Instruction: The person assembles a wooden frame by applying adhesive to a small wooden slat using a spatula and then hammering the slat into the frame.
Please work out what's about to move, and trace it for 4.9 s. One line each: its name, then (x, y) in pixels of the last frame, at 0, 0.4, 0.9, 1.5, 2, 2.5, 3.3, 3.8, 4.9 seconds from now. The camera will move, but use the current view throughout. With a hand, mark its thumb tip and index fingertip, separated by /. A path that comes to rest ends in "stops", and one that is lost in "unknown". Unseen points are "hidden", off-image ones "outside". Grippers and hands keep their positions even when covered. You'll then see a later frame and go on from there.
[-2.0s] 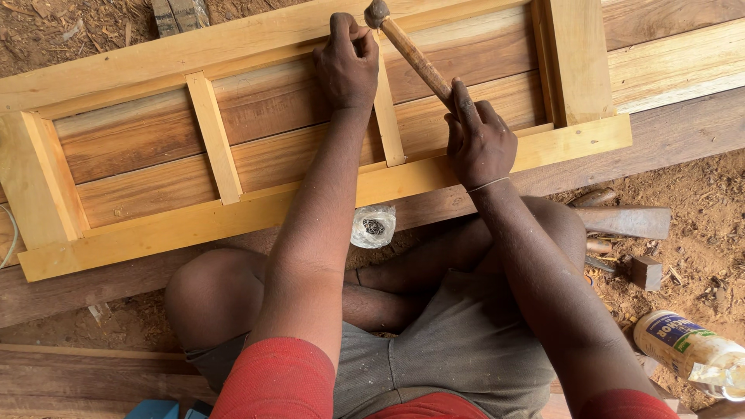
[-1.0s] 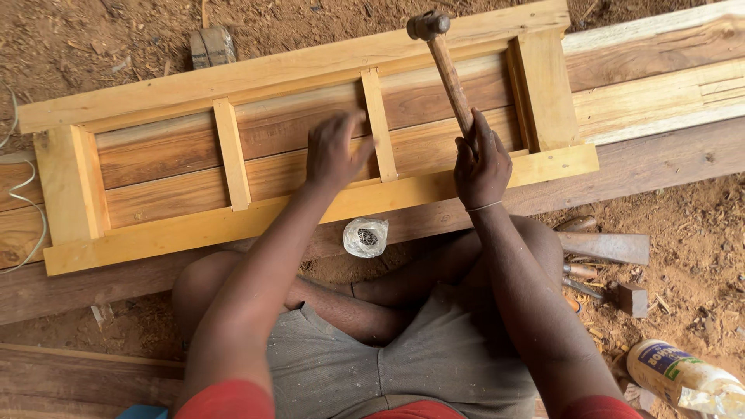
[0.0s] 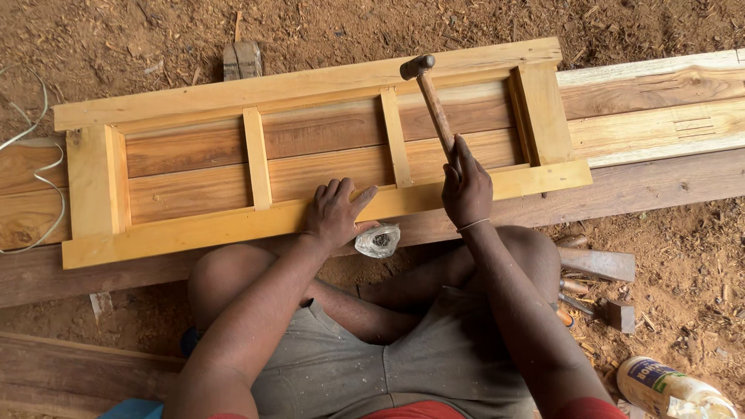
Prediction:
ball-peen hammer with wooden handle: (436, 113) (449, 118) (417, 121) (408, 120) (418, 111) (423, 106) (417, 111) (409, 121) (409, 121)
left hand: (375, 228)/(373, 188) (384, 208)/(370, 165) (382, 225)/(385, 177) stops
right hand: (448, 166)/(458, 136) (444, 192)/(461, 154) (431, 182)/(437, 145) (426, 172)/(427, 136) (431, 171)/(435, 133) (432, 175)/(438, 138) (430, 176)/(434, 139) (427, 176)/(428, 138) (427, 173)/(428, 137)

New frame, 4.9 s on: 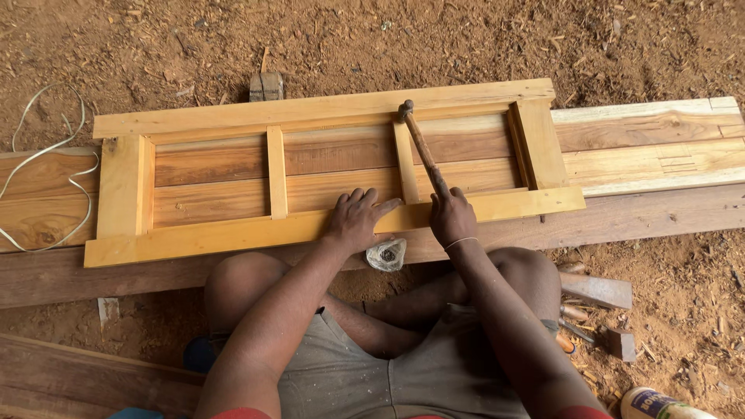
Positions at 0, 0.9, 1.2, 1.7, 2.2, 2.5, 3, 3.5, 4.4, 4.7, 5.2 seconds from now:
ball-peen hammer with wooden handle: (421, 148) (423, 139) (426, 146) (425, 139) (428, 127) (432, 125) (424, 137) (421, 138) (428, 132) (428, 141) (478, 187)
yellow wooden frame with slats: (338, 168) (334, 165) (338, 169) (333, 168) (331, 164) (334, 165) (335, 165) (333, 158) (334, 163) (338, 164) (318, 151)
left hand: (390, 244)/(397, 200) (392, 240)/(398, 197) (393, 242)/(396, 197) (390, 240)/(398, 198) (391, 235)/(397, 193) (392, 238)/(398, 194) (396, 235)/(398, 194) (395, 235)/(399, 193) (395, 236)/(401, 193) (393, 233)/(401, 192) (366, 226)/(375, 186)
right hand: (436, 196)/(439, 162) (435, 196)/(436, 161) (434, 188)/(436, 153) (434, 197)/(439, 163) (432, 190)/(435, 161) (438, 190)/(443, 156) (432, 190)/(436, 164) (434, 188)/(435, 155) (437, 188)/(440, 154) (438, 187)/(439, 155) (482, 248)/(492, 218)

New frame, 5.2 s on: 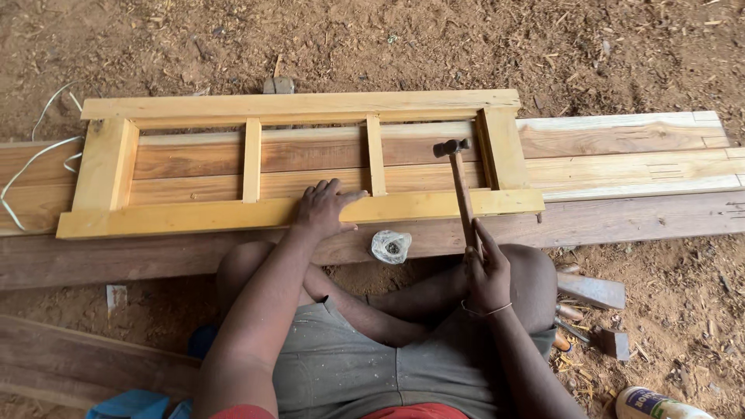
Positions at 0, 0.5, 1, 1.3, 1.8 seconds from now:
ball-peen hammer with wooden handle: (460, 189) (442, 204) (440, 207) (439, 204) (437, 212)
left hand: (354, 232)/(362, 192) (392, 249)/(388, 253) (396, 248)/(397, 245) (397, 252)/(399, 246) (396, 251)/(392, 250)
right hand: (467, 248)/(475, 218) (452, 250)/(456, 224) (451, 251)/(454, 226) (450, 251)/(453, 225) (448, 257)/(451, 229)

